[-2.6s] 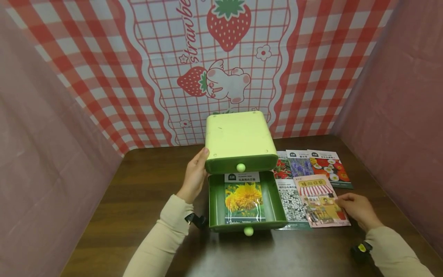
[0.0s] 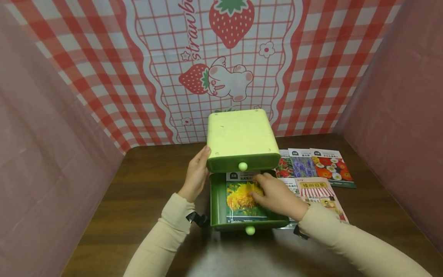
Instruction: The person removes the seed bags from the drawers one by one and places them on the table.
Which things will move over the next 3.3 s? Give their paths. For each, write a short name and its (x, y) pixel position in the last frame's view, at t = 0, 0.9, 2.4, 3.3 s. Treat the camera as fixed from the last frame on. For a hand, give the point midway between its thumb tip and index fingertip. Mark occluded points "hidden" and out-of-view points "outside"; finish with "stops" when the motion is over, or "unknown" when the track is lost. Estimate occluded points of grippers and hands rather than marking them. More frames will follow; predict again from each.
yellow sunflower seed packet: (244, 197) (243, 198) (233, 198) (233, 199)
right hand: (254, 186) (250, 181) (253, 183) (252, 195)

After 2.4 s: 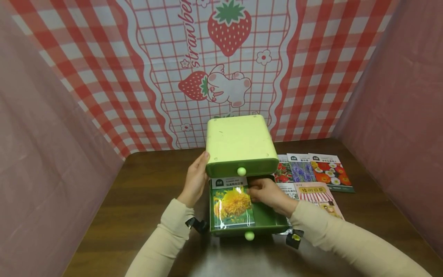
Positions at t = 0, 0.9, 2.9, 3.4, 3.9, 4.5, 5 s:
yellow sunflower seed packet: (232, 202) (232, 203) (310, 201) (329, 198) (343, 196) (343, 203) (343, 203)
right hand: (252, 187) (251, 199) (321, 191) unknown

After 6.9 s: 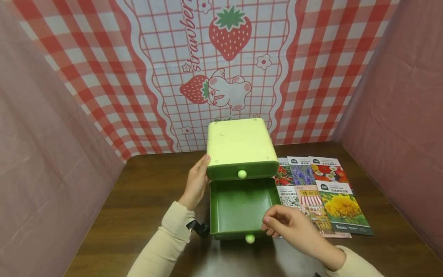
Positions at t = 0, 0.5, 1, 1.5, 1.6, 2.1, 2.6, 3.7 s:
green plastic drawer with round knob: (247, 210) (247, 210) (247, 210) (247, 210) (247, 210) (247, 202) (245, 192) (242, 185)
right hand: (267, 220) (254, 247) (252, 250) (252, 243) (252, 241) (250, 225) (246, 206) (243, 189)

